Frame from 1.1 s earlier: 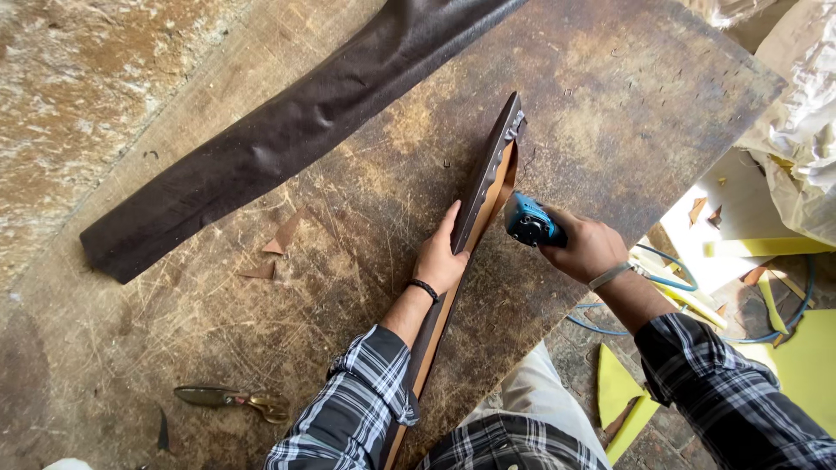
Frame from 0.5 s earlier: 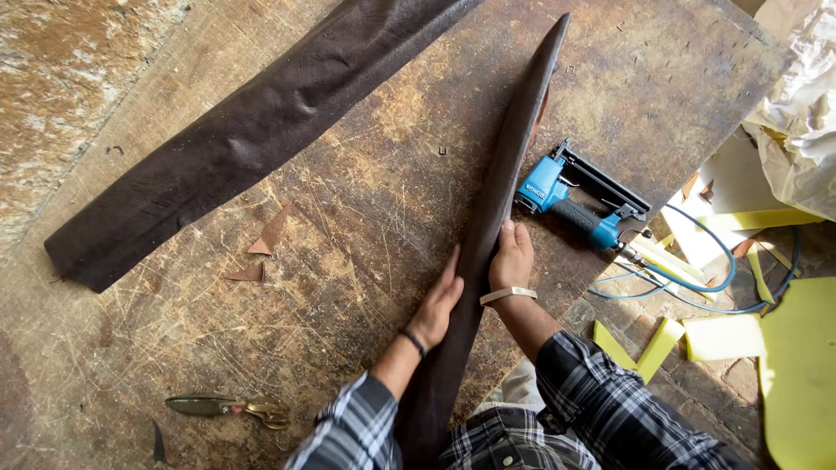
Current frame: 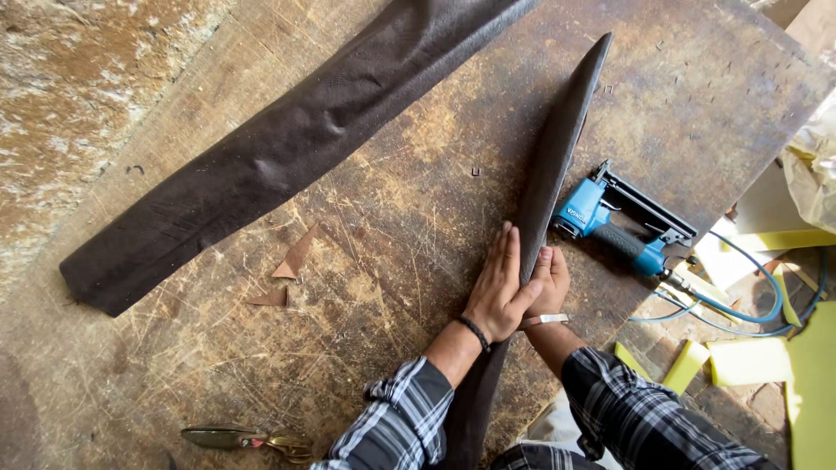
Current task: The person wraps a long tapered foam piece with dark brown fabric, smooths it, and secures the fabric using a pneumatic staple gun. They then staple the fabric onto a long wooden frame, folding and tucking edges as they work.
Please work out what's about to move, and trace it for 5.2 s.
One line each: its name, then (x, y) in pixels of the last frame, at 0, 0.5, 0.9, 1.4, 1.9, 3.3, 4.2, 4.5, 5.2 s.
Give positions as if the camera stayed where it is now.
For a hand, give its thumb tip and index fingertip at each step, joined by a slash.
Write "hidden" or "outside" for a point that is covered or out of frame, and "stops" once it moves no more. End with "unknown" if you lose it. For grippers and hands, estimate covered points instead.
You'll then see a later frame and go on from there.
blue pneumatic staple gun: (622, 225) (622, 225) (604, 222) (591, 262) (600, 269) (643, 256) (575, 247) (563, 235) (587, 250)
long wooden frame wrapped in dark brown fabric: (525, 255) (507, 242) (508, 259) (514, 252) (517, 250) (532, 217) (501, 247) (505, 239) (513, 226)
left hand: (535, 278)/(509, 227) (506, 274)/(488, 219) (507, 274)/(489, 218) (508, 276)/(491, 220) (510, 279)/(495, 214) (536, 275)/(511, 225) (491, 288)/(475, 236) (488, 286)/(474, 235) (497, 288)/(479, 229)
right hand: (547, 243)/(533, 252) (530, 229)/(532, 235) (598, 236)/(612, 190) (566, 256)/(594, 249) (587, 269)/(591, 245) (534, 247)/(522, 252) (567, 264)/(593, 250) (548, 254)/(576, 240) (585, 276)/(593, 247)

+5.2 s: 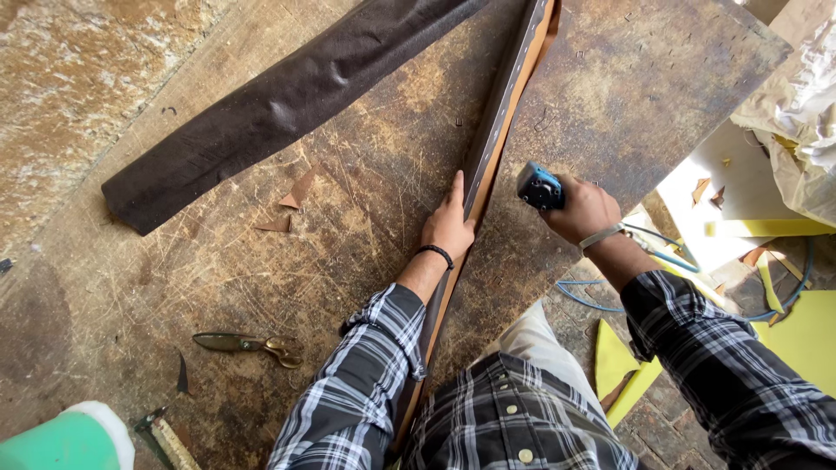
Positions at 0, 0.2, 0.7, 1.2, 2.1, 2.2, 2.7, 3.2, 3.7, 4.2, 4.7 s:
blue pneumatic staple gun: (547, 191) (577, 192) (584, 182) (584, 182) (536, 185) (525, 183) (511, 217) (565, 193) stops
long wooden frame wrapped in dark brown fabric: (483, 167) (487, 140) (485, 173) (493, 142) (483, 163) (478, 163) (480, 164) (491, 147) (489, 178) (495, 169) (488, 168)
left hand: (469, 223)/(454, 169) (490, 183)/(466, 139) (449, 258)/(447, 235) (506, 173)/(483, 132) (465, 228)/(449, 177) (463, 228)/(449, 179) (462, 235)/(449, 176) (490, 199)/(471, 148) (449, 276)/(447, 251) (484, 256)/(464, 207) (471, 257)/(455, 212)
right hand: (543, 211)/(553, 188) (535, 211)/(540, 197) (500, 203)/(490, 213) (493, 204)/(484, 206) (529, 204)/(541, 191) (528, 202)/(539, 202) (511, 234)/(526, 231) (531, 213)/(543, 188) (502, 220)/(490, 228) (502, 224)/(492, 234) (486, 218)/(483, 229)

